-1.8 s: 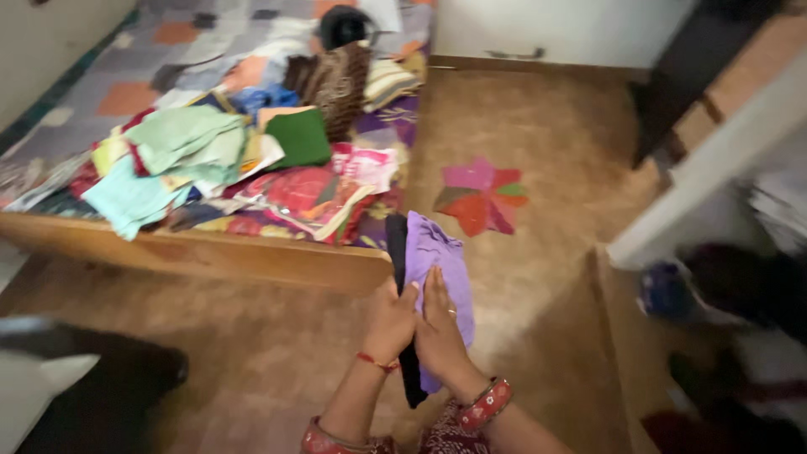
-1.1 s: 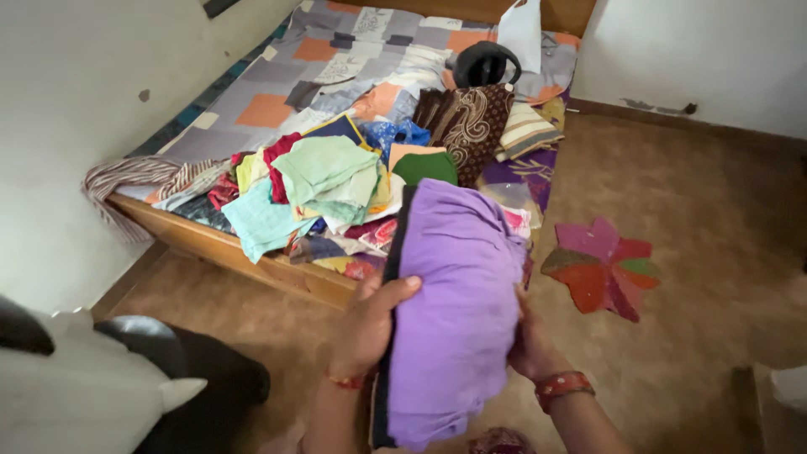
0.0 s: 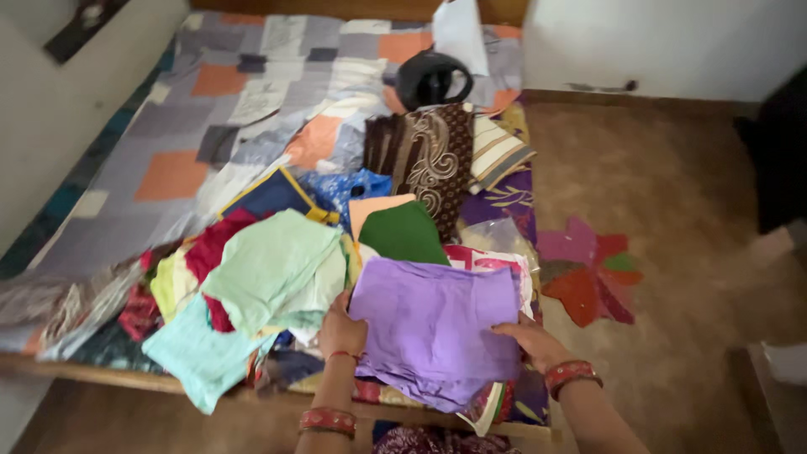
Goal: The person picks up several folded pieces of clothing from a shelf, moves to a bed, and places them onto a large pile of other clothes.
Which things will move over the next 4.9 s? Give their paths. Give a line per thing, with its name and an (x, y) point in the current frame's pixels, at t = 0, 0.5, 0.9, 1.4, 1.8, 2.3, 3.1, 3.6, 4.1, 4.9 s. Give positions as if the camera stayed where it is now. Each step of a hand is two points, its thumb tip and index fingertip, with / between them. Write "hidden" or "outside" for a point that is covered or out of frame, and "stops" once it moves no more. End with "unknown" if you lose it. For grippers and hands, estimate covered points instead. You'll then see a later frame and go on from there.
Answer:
folded purple and black clothes: (435, 328) (428, 321) (427, 306) (427, 306) (427, 306) hidden hidden hidden hidden hidden
left hand: (367, 318)/(350, 290) (432, 282)/(431, 271) (482, 323)/(483, 314) (569, 399)/(577, 387) outside outside outside unknown
right hand: (496, 331)/(491, 324) (520, 331)/(519, 320) (551, 413)/(555, 407) outside outside outside outside unknown

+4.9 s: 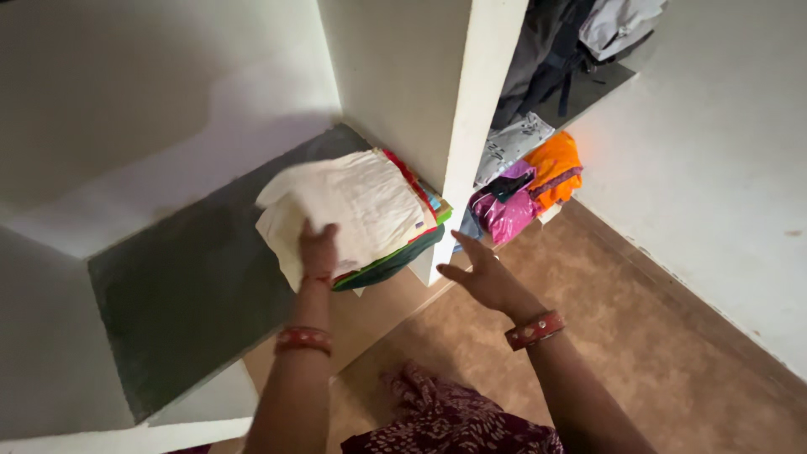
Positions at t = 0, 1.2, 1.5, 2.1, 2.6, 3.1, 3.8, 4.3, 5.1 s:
folded cream cloth with yellow stains: (347, 212) (497, 258) (504, 263) (530, 254) (521, 270) hidden hidden hidden hidden
folded plain cream cloth: hidden (332, 227) (327, 228) (344, 206) (444, 260) (452, 256) (334, 382) outside hidden
left hand: (336, 226)/(325, 214) (284, 249)/(276, 254) (280, 253)/(269, 258) (286, 193)/(280, 202) (445, 219)/(438, 196) (493, 265)/(486, 247) (336, 398)/(255, 404) outside unknown
right hand: (442, 270)/(454, 233) (546, 222)/(528, 208) (564, 223)/(551, 208) (572, 223)/(560, 206) (498, 233)/(480, 213) (459, 248)/(434, 235) (295, 374)/(251, 365) outside unknown

